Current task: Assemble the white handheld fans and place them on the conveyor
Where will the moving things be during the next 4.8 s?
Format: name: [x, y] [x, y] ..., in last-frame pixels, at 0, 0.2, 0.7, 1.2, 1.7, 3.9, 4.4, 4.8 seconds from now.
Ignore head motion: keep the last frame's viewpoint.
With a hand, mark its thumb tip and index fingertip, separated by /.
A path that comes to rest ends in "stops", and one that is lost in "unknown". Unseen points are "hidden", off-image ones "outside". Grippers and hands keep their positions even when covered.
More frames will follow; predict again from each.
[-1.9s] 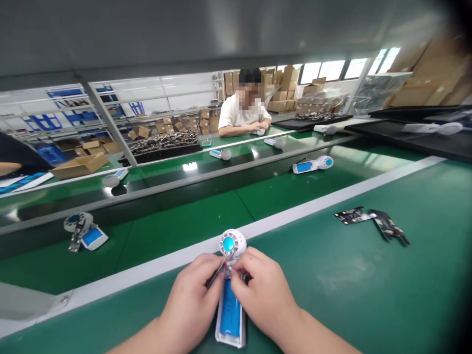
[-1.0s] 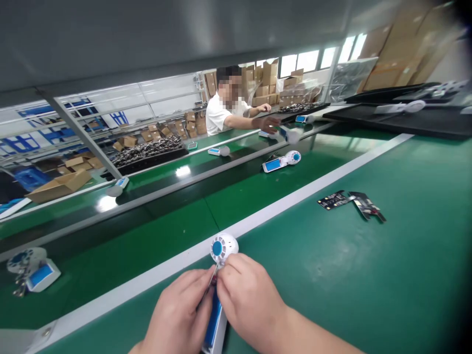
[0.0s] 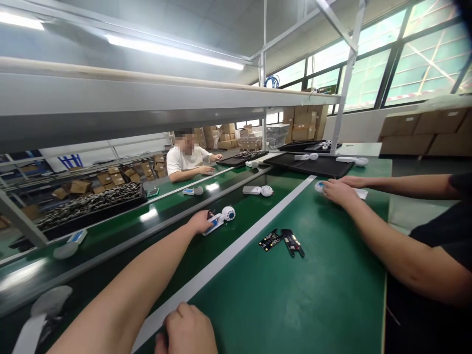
white handheld fan with blue battery: [219, 219] [195, 247] outside outside outside outside stops
white handheld fan with blue battery: [258, 191] [258, 191] [258, 191] [258, 191] [258, 191] outside outside outside
left hand: [216, 219]/[213, 217] [195, 244]/[191, 245] outside outside outside [147, 323]/[155, 340] outside outside
right hand: [167, 343]/[164, 340] [190, 306]/[183, 311] [165, 348]/outside outside outside [187, 303]/[183, 280] outside outside

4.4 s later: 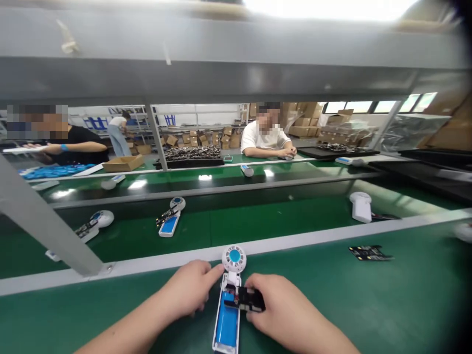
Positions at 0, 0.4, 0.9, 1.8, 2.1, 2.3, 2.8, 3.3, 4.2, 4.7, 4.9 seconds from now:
white handheld fan with blue battery: [229, 298] [232, 297] [242, 296] [243, 301] [245, 304] [245, 306] [242, 307] [237, 219] [186, 211] stops
white handheld fan with blue battery: [361, 206] [361, 206] [361, 206] [361, 206] [361, 206] [361, 206] [361, 206] [361, 206] [230, 296] [235, 299] [235, 301]
left hand: [226, 266]/[213, 289] [226, 285]/[225, 282] [221, 283]/[226, 281] [230, 283]/[241, 280] [234, 286]/[243, 284] [234, 288]/[241, 283] [234, 297]/[249, 287] [240, 202]/[233, 187] [231, 308]/[224, 321] [226, 278]/[232, 273] [235, 277]/[234, 273]
right hand: [263, 310]/[253, 305] [236, 309]/[232, 297] [243, 272]/[242, 292] [245, 287]/[238, 299] [244, 289]/[248, 304] [243, 292]/[247, 305] [242, 298]/[246, 310] [260, 258]/[256, 249] [265, 277]/[259, 274] [250, 277]/[242, 280] [246, 281]/[239, 285]

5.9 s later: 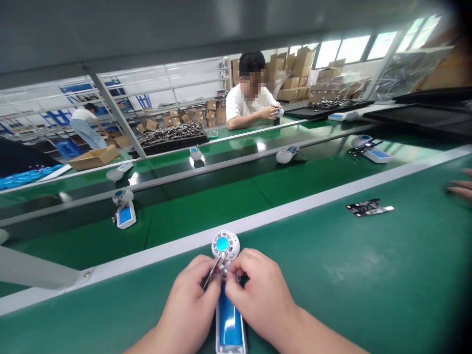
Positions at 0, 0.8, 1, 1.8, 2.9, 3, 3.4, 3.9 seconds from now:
white handheld fan with blue battery: [229, 292] [230, 293] [230, 293] [125, 216] stops
white handheld fan with blue battery: [288, 154] [288, 154] [288, 154] [260, 157] [191, 346] [187, 344] [184, 342] [207, 325]
left hand: [224, 271]/[231, 274] [218, 282]/[233, 267] [222, 285]/[235, 274] [260, 160]/[253, 160] [196, 314]/[198, 265] [200, 312]/[204, 273] [197, 302]/[207, 289] [197, 308]/[212, 285]
right hand: [235, 273]/[233, 280] [237, 274]/[232, 291] [235, 273]/[229, 290] unknown

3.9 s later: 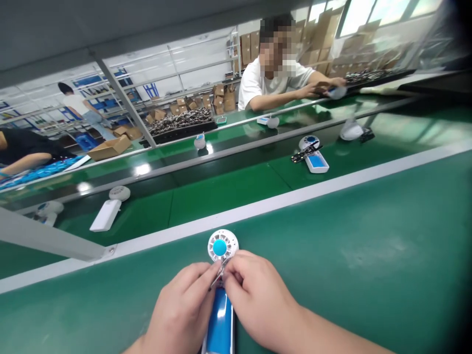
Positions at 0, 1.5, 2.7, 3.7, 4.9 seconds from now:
white handheld fan with blue battery: [221, 292] [241, 155] stops
white handheld fan with blue battery: [353, 130] [353, 130] [317, 128] [270, 235] [238, 260]
left hand: [210, 282]/[223, 262] [185, 178]/[180, 173] [306, 138]/[296, 138] [263, 262]/[271, 252] [233, 250]/[250, 233]
right hand: [230, 272]/[234, 289] [245, 232]/[243, 226] [243, 225]/[244, 229] [267, 219]/[261, 221] [252, 247]/[255, 257]

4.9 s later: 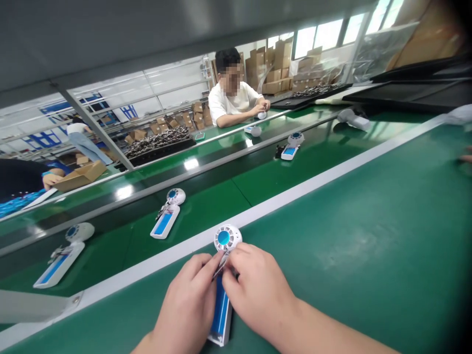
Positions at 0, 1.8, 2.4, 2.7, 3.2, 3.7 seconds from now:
white handheld fan with blue battery: [223, 283] [152, 220] stops
white handheld fan with blue battery: [292, 147] [272, 151] [236, 253] [230, 262] [224, 274] [228, 272]
left hand: [212, 276]/[227, 253] [266, 165]/[259, 162] [244, 281]/[238, 263] [212, 246]/[210, 239] [222, 256]/[229, 248] [221, 258]/[230, 253]
right hand: [231, 268]/[234, 279] [228, 253]/[229, 248] [242, 228]/[238, 237] [238, 233]/[231, 238] [237, 253]/[236, 263] [238, 254]/[237, 264]

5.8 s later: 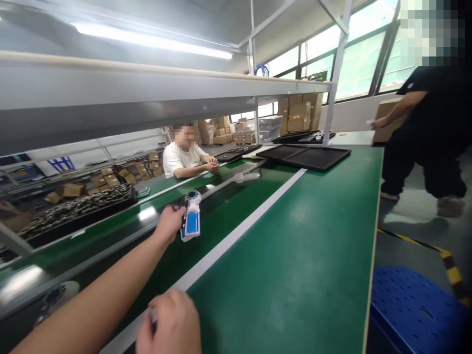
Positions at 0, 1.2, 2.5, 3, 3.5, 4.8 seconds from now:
white handheld fan with blue battery: [191, 216] outside [106, 265] [88, 292] stops
white handheld fan with blue battery: hidden [212, 208] [212, 208] [215, 202] [195, 270] outside
left hand: [186, 207]/[183, 209] outside [151, 251]/[147, 243] [211, 203]/[206, 202] [186, 258]/[184, 253] outside

